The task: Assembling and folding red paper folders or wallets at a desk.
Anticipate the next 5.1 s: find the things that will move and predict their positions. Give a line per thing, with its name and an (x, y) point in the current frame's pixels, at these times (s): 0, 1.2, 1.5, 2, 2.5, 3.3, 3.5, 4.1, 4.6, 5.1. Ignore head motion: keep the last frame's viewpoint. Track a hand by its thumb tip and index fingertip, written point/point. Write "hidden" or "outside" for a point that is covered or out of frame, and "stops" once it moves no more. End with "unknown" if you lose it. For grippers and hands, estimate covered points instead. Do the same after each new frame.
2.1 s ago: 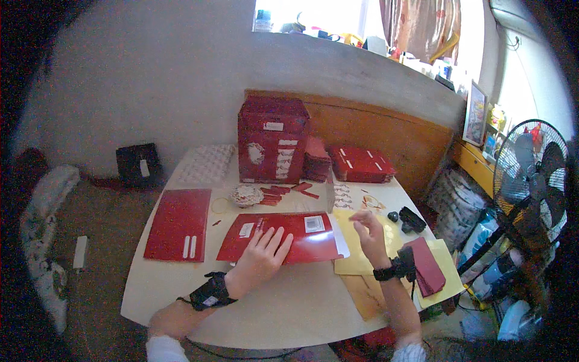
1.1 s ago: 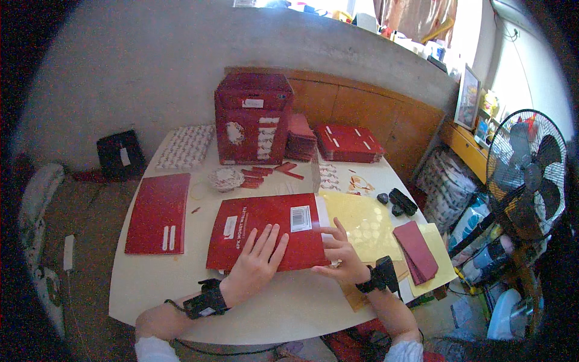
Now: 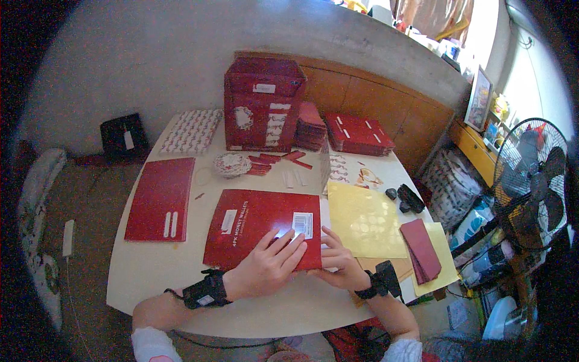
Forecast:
red money wallet packaging card: (266, 230) (258, 231) (272, 226) (275, 197) (270, 204) (278, 211) (278, 212) (288, 217) (283, 219) (271, 222)
left hand: (295, 272)/(301, 245) (289, 262)/(296, 244) (271, 268)/(263, 214) (214, 195)/(234, 178) (251, 241)/(244, 201) (277, 250)/(273, 230) (278, 253)/(276, 236) (280, 260)/(274, 242) (262, 251)/(268, 234) (266, 253)/(268, 238)
right hand: (308, 275)/(300, 264) (316, 262)/(306, 256) (330, 247)/(326, 241) (342, 228)/(346, 229) (339, 230)/(342, 229) (296, 245)/(289, 228) (294, 249)/(290, 232) (302, 249)/(292, 236) (300, 252)/(290, 239) (294, 254)/(283, 241)

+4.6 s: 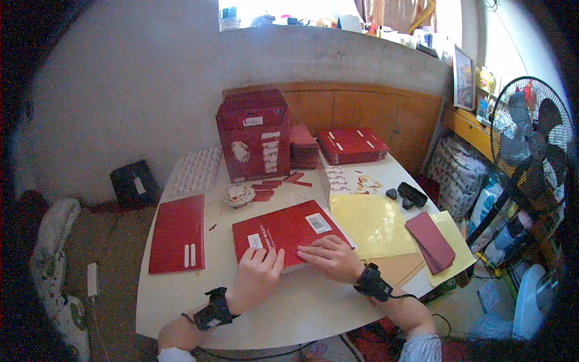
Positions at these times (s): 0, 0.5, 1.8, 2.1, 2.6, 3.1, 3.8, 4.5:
red money wallet packaging card: (289, 235) (280, 240) (266, 242) (270, 241) (270, 242) (270, 242) (270, 242) (280, 237)
left hand: (275, 268)/(278, 251) (279, 269)/(279, 255) (265, 272)/(267, 255) (259, 274)/(265, 257) (264, 277)/(267, 258) (266, 276)/(265, 257) (263, 277)/(267, 258) (260, 273)/(262, 251)
right hand: (311, 263)/(299, 252) (306, 267)/(293, 255) (326, 257)/(316, 250) (331, 257)/(320, 250) (332, 263)/(322, 252) (330, 262)/(322, 252) (331, 262)/(321, 251) (343, 252)/(332, 238)

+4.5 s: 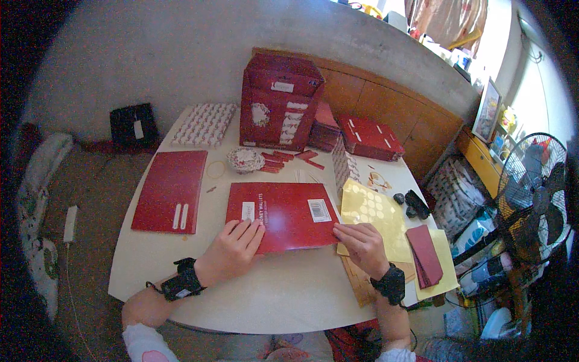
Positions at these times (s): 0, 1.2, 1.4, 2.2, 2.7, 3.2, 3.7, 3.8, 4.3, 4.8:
red money wallet packaging card: (282, 215) (284, 219) (285, 220) (290, 221) (293, 225) stops
left hand: (253, 250)/(260, 227) (256, 253)/(262, 236) (257, 254)/(262, 237) (260, 259)/(267, 247) (244, 244)/(248, 238) (241, 246)/(248, 239) (243, 246)/(248, 242) (243, 246)/(248, 243) (244, 252)/(250, 247) (245, 241)/(250, 237)
right hand: (342, 245)/(336, 229) (320, 254)/(312, 243) (323, 254)/(312, 244) (314, 251)/(304, 238) (326, 248)/(316, 238) (327, 249)/(317, 238) (326, 249)/(316, 237) stops

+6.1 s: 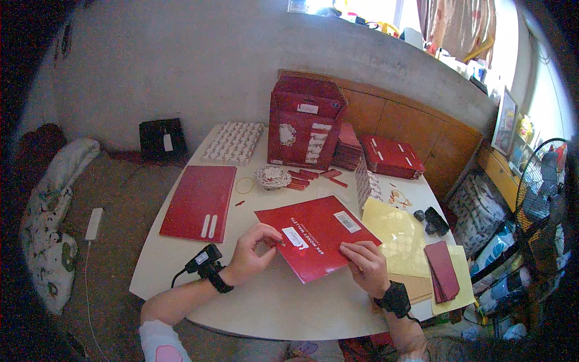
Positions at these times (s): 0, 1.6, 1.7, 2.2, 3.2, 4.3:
red money wallet packaging card: (318, 233) (364, 193) (349, 207) (303, 253) (291, 256) (295, 254)
glossy yellow sticker sheet: (395, 238) (395, 238) (395, 238) (395, 238) (395, 238) (395, 253)
left hand: (273, 247)/(278, 238) (268, 210)/(273, 196) (263, 206)/(280, 197) (275, 227)/(278, 216) (262, 219)/(266, 222) (309, 317)/(323, 284)
right hand: (349, 261)/(342, 246) (385, 241)/(386, 230) (390, 235)/(387, 225) (350, 249)/(342, 249) (339, 261)/(336, 268) (364, 247)/(372, 243)

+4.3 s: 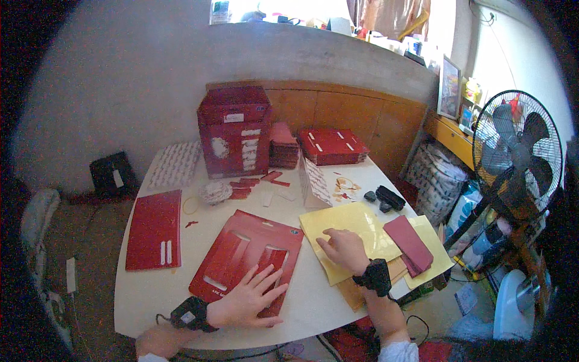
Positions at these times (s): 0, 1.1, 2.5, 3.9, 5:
red money wallet packaging card: (250, 262) (242, 256) (246, 258) (242, 242) (262, 237)
glossy yellow sticker sheet: (348, 240) (341, 239) (336, 236) stops
left hand: (281, 319)/(285, 285) (273, 308)/(272, 294) (221, 248)/(216, 233) (181, 210)/(196, 216) (209, 227)/(212, 215)
right hand: (318, 240)/(326, 234) (311, 263)/(318, 231) (292, 269)/(290, 240) (296, 245)/(292, 233) (305, 285)/(286, 271)

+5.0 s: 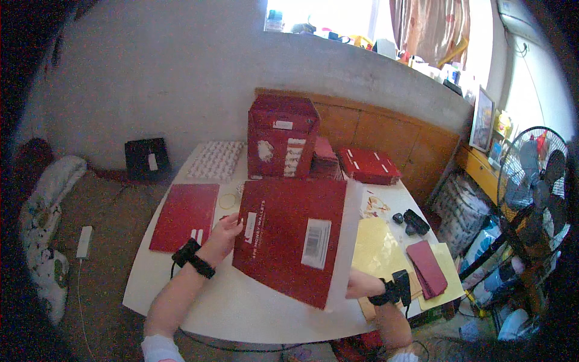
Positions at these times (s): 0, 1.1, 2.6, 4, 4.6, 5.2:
red money wallet packaging card: (294, 240) (273, 271) (279, 258) stops
left hand: (244, 223)/(248, 213) (298, 320)/(301, 296) (296, 306)/(307, 278) (309, 322)/(323, 304) stops
right hand: (327, 291)/(312, 275) (329, 280)/(328, 274) (332, 301)/(321, 288) (339, 301)/(326, 288) stops

